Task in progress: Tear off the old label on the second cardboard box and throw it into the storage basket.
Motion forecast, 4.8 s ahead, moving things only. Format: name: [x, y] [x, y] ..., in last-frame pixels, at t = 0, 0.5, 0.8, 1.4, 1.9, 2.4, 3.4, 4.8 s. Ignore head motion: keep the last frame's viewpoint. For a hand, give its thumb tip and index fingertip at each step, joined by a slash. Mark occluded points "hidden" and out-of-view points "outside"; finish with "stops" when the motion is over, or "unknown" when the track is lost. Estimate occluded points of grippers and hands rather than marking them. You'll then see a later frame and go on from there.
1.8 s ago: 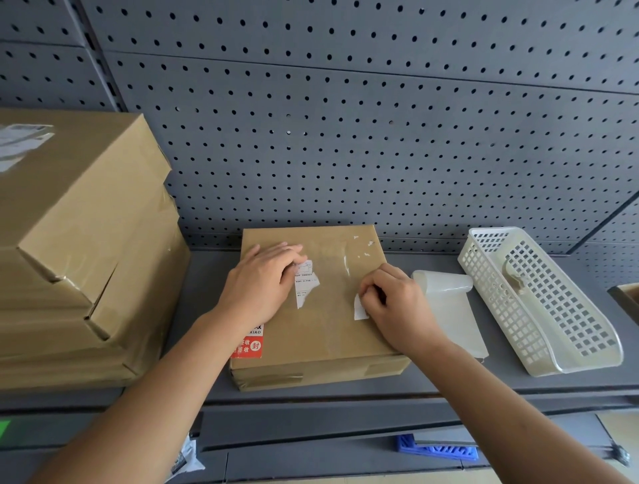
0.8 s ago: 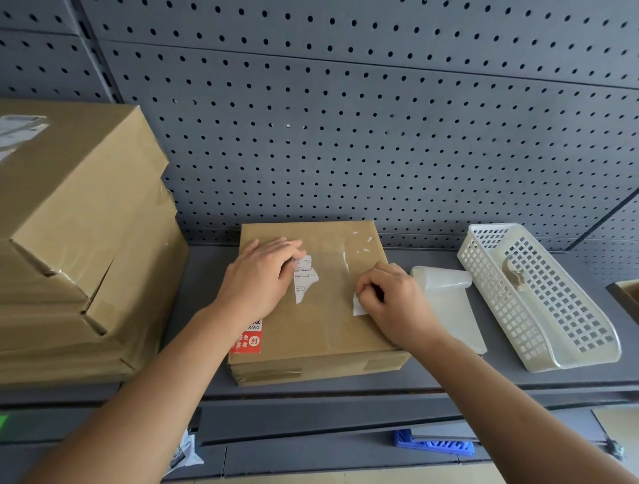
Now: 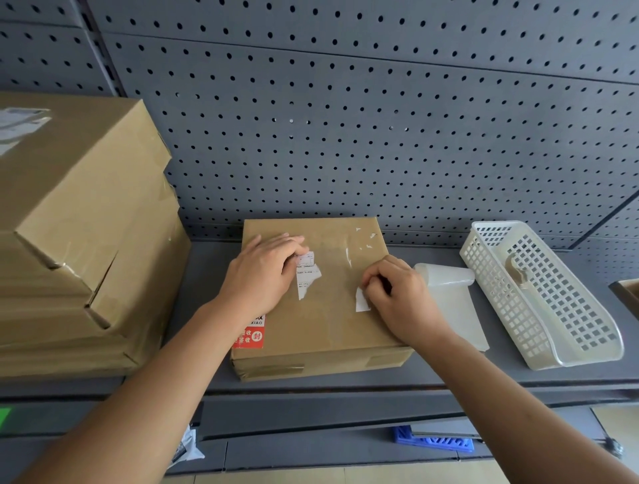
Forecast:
small white label scrap: [361, 301] [361, 303] [361, 301] [358, 296] [358, 296] [358, 297] [371, 249] hidden
right hand: [376, 284]/[365, 289] [372, 288]/[362, 294] [368, 307]/[365, 297] [355, 309]/[363, 302] [362, 302]/[366, 302] [361, 300]/[363, 303] [384, 246]/[371, 246] [521, 286]/[519, 289]

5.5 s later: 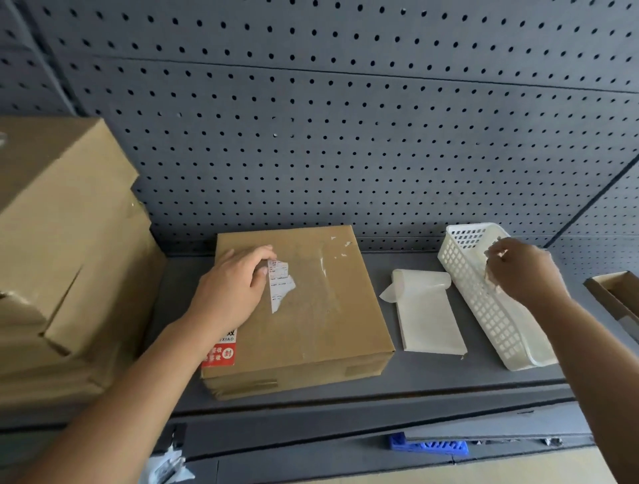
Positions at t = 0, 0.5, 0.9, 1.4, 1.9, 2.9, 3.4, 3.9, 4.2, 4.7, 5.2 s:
right hand: [499, 257]/[486, 258] [334, 253]/[320, 257] [331, 255]/[321, 260] [332, 256]/[324, 260] [331, 255]/[322, 261] [331, 256]/[321, 262] [332, 256]/[322, 261] [330, 266]/[322, 265] [330, 267]/[323, 268] stops

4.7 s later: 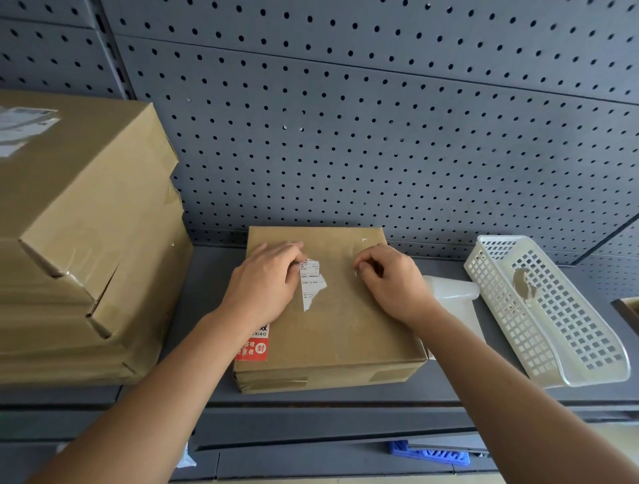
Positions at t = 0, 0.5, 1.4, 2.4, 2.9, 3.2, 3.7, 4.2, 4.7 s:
left hand: [297, 263]/[302, 259] [295, 264]/[301, 261] [296, 263]/[302, 261] [297, 263]/[303, 260] [297, 264]/[302, 260] [296, 264]/[302, 260] [296, 262]/[303, 256] [288, 262]/[290, 257] [287, 262]/[287, 259]
right hand: [364, 267]/[355, 269] [362, 269]/[354, 273] [363, 267]/[354, 270] [366, 272]/[358, 276] [365, 271]/[359, 275] [364, 272]/[357, 276] [368, 262]/[363, 263] [317, 248]/[302, 252] [313, 248]/[298, 252]

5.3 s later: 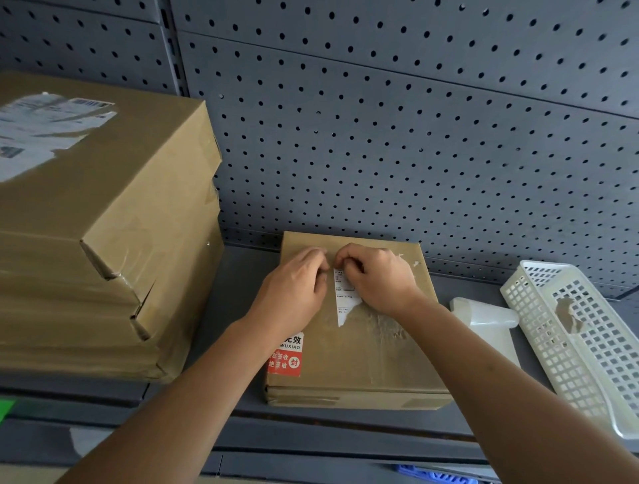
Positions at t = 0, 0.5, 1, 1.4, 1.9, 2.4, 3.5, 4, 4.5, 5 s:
torn white printed label piece: [345, 297] [345, 297] [345, 297] [347, 300] [346, 298] [347, 299] [368, 304] [434, 247] [575, 290] hidden
left hand: [323, 272]/[323, 270] [323, 272]/[324, 269] [323, 272]/[325, 270] [323, 272]/[324, 273] [323, 272]/[324, 271] [323, 272]/[324, 268] [322, 270]/[324, 268] [323, 269]/[324, 268] [323, 277]/[342, 272] [325, 277]/[344, 274]
right hand: [352, 262]/[337, 267] [352, 262]/[337, 264] [345, 269]/[333, 267] [340, 264]/[340, 266] [344, 268]/[332, 265] [357, 276]/[349, 267] [386, 288]/[381, 293] [459, 255]/[435, 247] [598, 305]/[592, 295] [577, 343]/[559, 343]

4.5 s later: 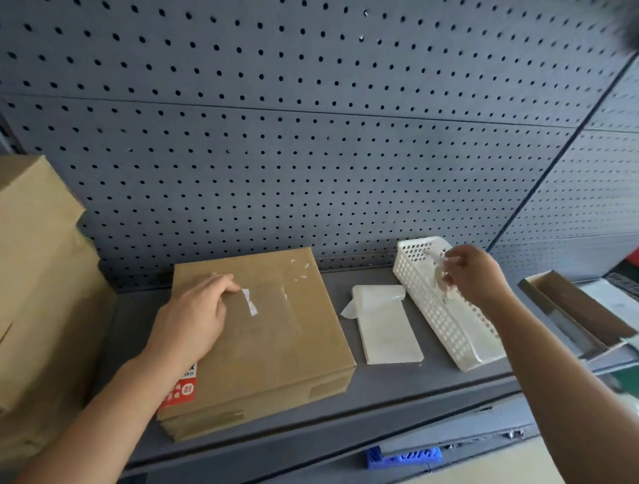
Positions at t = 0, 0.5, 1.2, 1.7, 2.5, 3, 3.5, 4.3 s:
right hand: [450, 264]/[446, 257] [450, 299]/[438, 303] [460, 263]/[449, 272] [268, 280]/[254, 289] [255, 282]/[243, 288] [256, 283]/[246, 291] [259, 282]/[248, 288] [259, 283]/[252, 295]

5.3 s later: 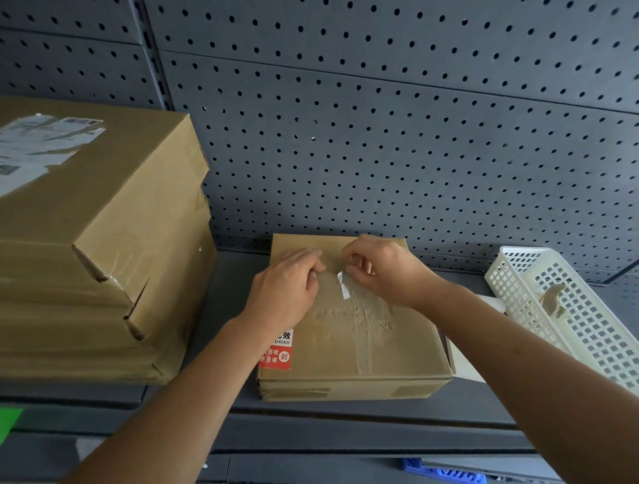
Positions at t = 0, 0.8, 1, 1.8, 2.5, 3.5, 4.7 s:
thin white label strip: [342, 285] [345, 285] [341, 284] [340, 281] [344, 282] [446, 265] hidden
right hand: [352, 268]/[345, 265] [351, 281]/[349, 274] [352, 280]/[342, 274] [351, 282]/[338, 269] [352, 279]/[347, 269] [452, 275]/[452, 268] [560, 320]/[548, 309]

